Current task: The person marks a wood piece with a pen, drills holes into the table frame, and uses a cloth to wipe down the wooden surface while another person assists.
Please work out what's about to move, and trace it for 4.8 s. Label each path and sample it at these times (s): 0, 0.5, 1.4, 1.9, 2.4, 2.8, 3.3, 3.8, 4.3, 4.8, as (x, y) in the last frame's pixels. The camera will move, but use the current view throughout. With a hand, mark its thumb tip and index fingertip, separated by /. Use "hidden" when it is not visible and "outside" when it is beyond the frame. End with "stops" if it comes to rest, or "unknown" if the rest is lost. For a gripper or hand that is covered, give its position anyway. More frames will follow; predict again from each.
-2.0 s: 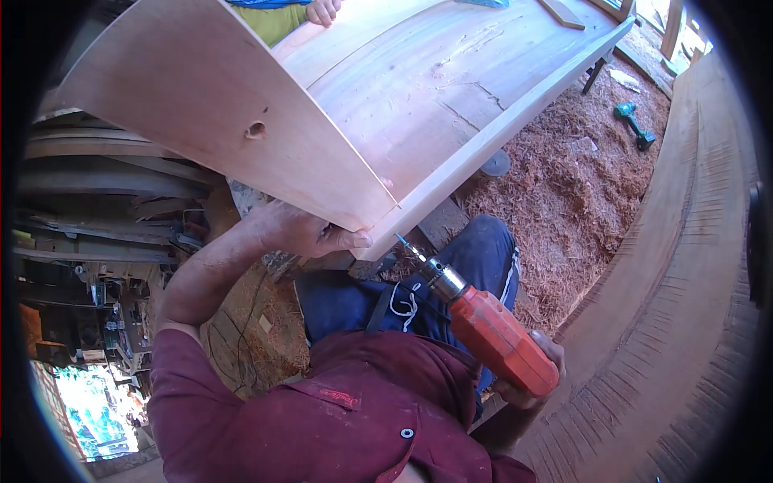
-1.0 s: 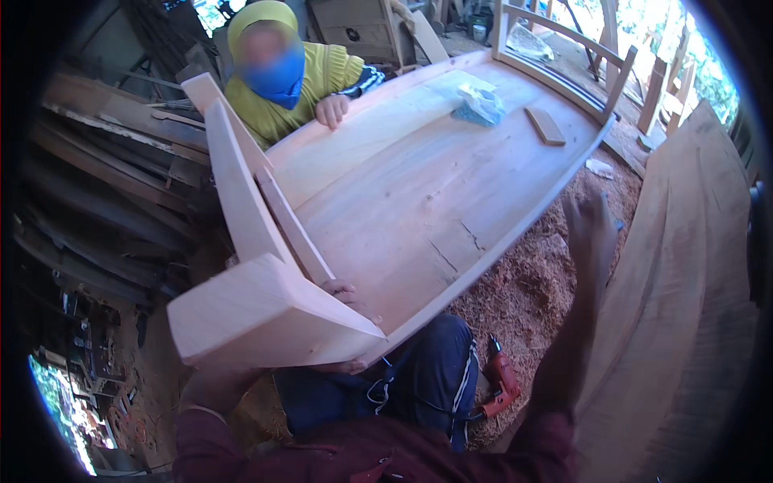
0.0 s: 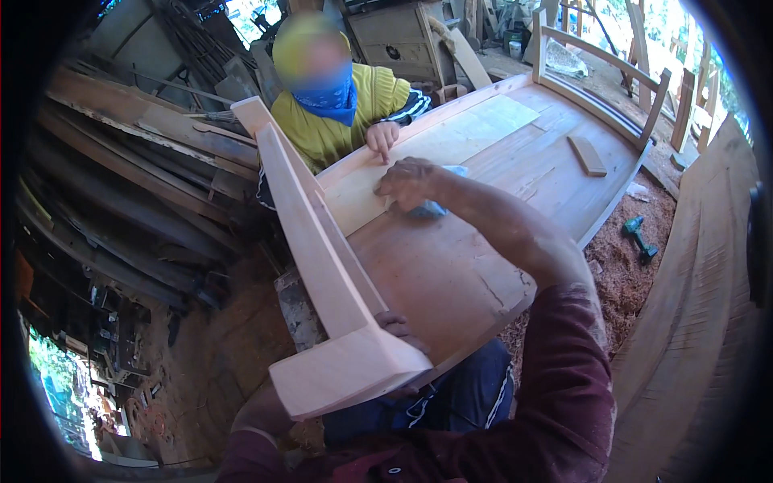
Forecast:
small blue plastic bag: (432, 203) (473, 191) (545, 190) (517, 217) (541, 228) (541, 243) (553, 262) (555, 385) (466, 378) (420, 370)
left hand: (421, 392)/(427, 349) (426, 386)/(434, 348) (423, 387)/(425, 351) (426, 385)/(427, 346) (437, 385)/(431, 347) (435, 383)/(428, 345) (430, 385)/(428, 351) (430, 386)/(428, 347) (423, 377)/(423, 341) (423, 376)/(423, 340)
right hand: (394, 204)/(377, 195) (463, 174)/(462, 171) (513, 157)/(522, 162) (502, 170)/(503, 167) (522, 163)/(526, 156) (518, 197)/(515, 195) (544, 215)/(534, 216) (562, 331)/(567, 328) (433, 349)/(437, 343) (523, 335)/(527, 328)

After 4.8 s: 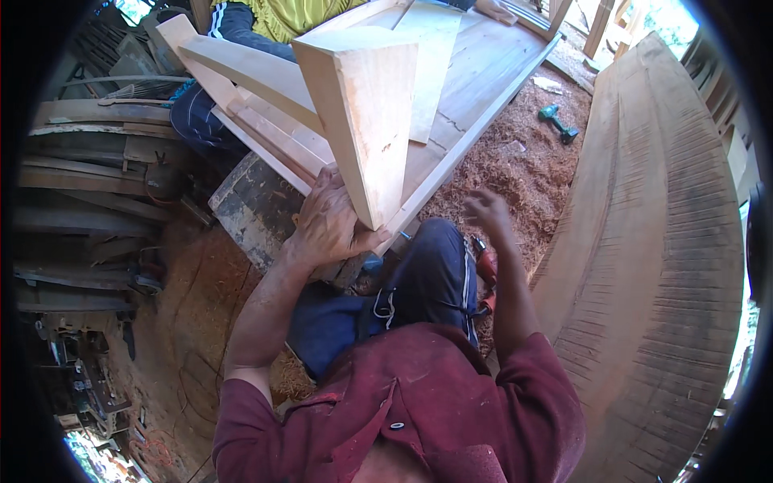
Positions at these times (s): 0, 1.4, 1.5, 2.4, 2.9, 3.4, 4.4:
red corded electric drill: (486, 266) (486, 266) (486, 266) (486, 266) (486, 266) (492, 275) (534, 268)
left hand: (389, 233)/(377, 196) (394, 234)/(383, 193) (394, 235)/(382, 195) (369, 246)/(380, 195) (377, 240)/(372, 214) (372, 244)/(367, 220) (394, 228)/(353, 186)
right hand: (465, 200)/(467, 194) (506, 114)/(511, 107) (501, 113)/(507, 105) (379, 116)/(382, 105) (394, 114)/(390, 99) (503, 288)/(522, 296) (542, 311)/(537, 286)

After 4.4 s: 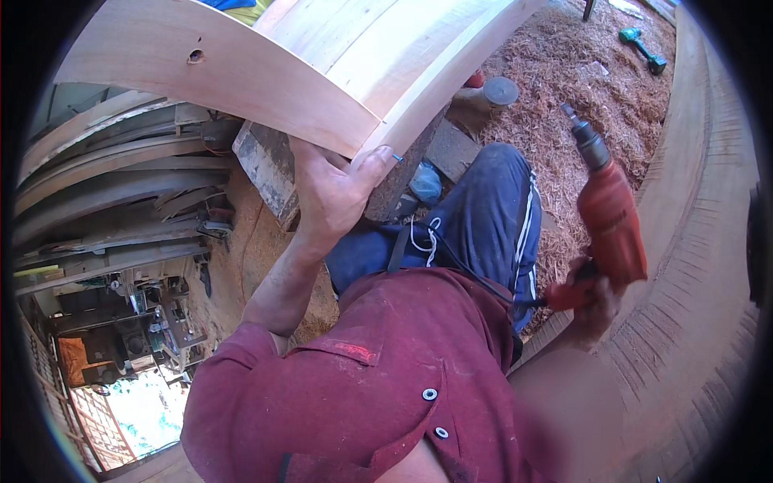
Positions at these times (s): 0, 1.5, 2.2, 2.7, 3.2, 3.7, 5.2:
red corded electric drill: (608, 217) (509, 254) (507, 264) (503, 277) (508, 288) (506, 297) (489, 305)
left hand: (388, 148)/(328, 105) (400, 169)/(322, 112) (385, 160)/(322, 108) (379, 153)/(315, 110) (376, 156)/(316, 119) (371, 166)/(314, 126) (368, 166)/(318, 131)
right hand: (609, 281)/(610, 244) (518, 325)/(554, 278) (510, 317)/(543, 278) (497, 337)/(554, 278) (498, 343)/(562, 284) (530, 322)/(568, 294) (538, 304)/(548, 264)

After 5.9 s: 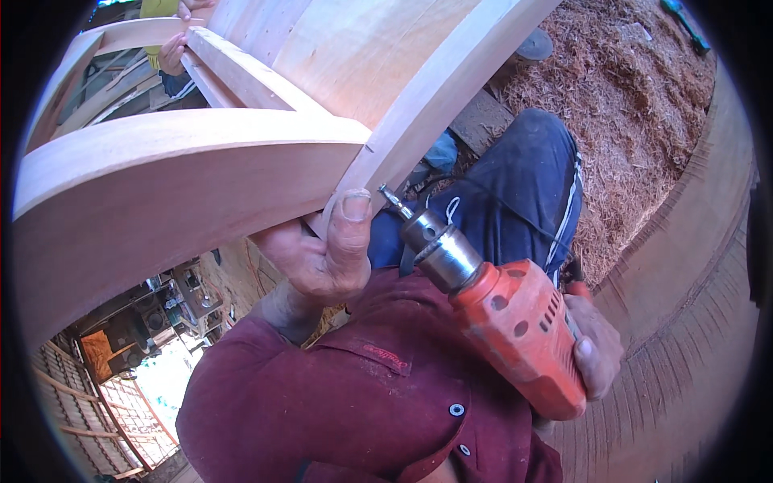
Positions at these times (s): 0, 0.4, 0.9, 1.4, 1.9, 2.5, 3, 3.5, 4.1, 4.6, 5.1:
red corded electric drill: (512, 326) (521, 327) (524, 314) (522, 316) (524, 324) (520, 330) (511, 326) (509, 333) (514, 319) (519, 319) (516, 326)
left hand: (357, 205)/(272, 148) (352, 205)/(253, 149) (350, 189)/(282, 140) (323, 184)/(263, 140) (331, 180)/(261, 140) (314, 182)/(255, 140) (306, 182)/(242, 143) (329, 178)/(261, 129) (328, 176)/(251, 134) (329, 184)/(263, 145) (328, 174)/(248, 135)
right hand: (552, 354)/(589, 339) (563, 347)/(603, 330) (537, 437)/(581, 302) (527, 400)/(586, 309) (530, 439)/(570, 320) (514, 406)/(576, 326) (509, 384)/(570, 331) (509, 389)/(569, 340) (506, 406)/(562, 313) (524, 398)/(575, 306) (508, 439)/(567, 316)

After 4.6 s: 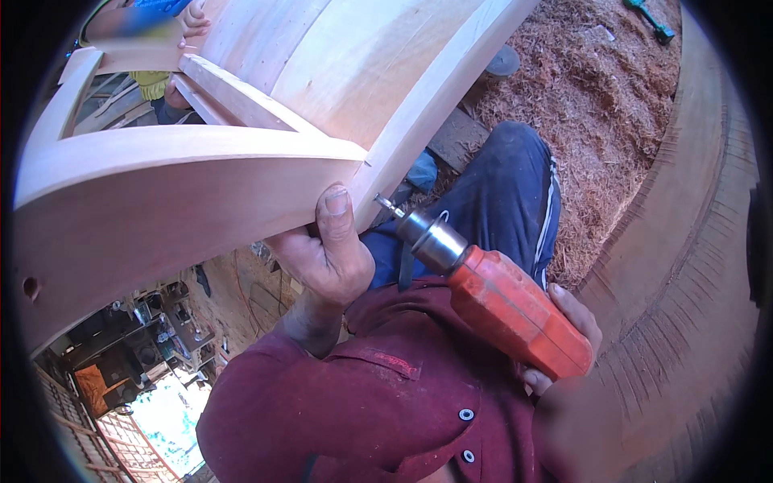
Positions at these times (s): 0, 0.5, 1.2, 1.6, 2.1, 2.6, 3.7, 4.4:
red corded electric drill: (510, 307) (507, 313) (518, 318) (512, 319) (498, 320) (509, 304) (517, 306) (519, 314)
left hand: (334, 195)/(272, 163) (334, 185)/(260, 153) (331, 193)/(253, 155) (318, 195)/(256, 158) (314, 194)/(250, 165) (341, 188)/(295, 159) (337, 184)/(274, 159) (337, 186)/(262, 155)
right hand: (525, 379)/(560, 288) (517, 422)/(554, 299) (534, 385)/(580, 294) (524, 382)/(577, 297) (507, 374)/(554, 304) (511, 394)/(549, 295) (524, 413)/(554, 298) (528, 389)/(577, 292)

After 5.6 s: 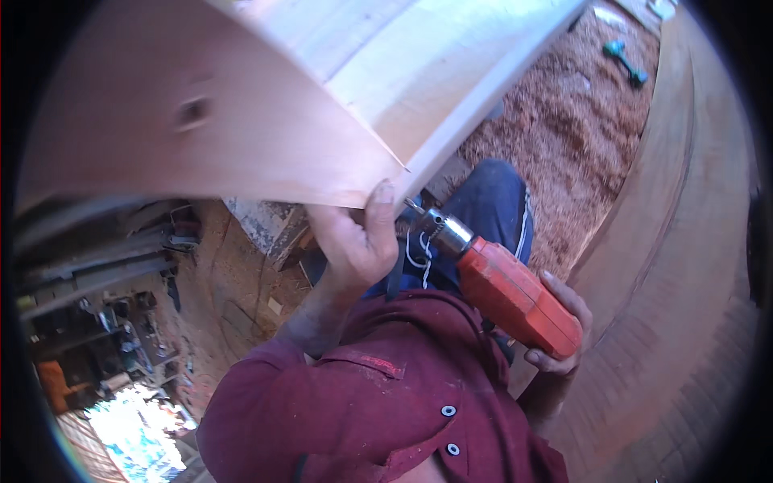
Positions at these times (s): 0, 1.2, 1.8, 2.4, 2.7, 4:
red corded electric drill: (512, 291) (539, 238) stops
right hand: (529, 359)/(552, 275) (596, 174)/(602, 168) (482, 52)/(474, 31) (456, 24)/outside outside (523, 6)/outside

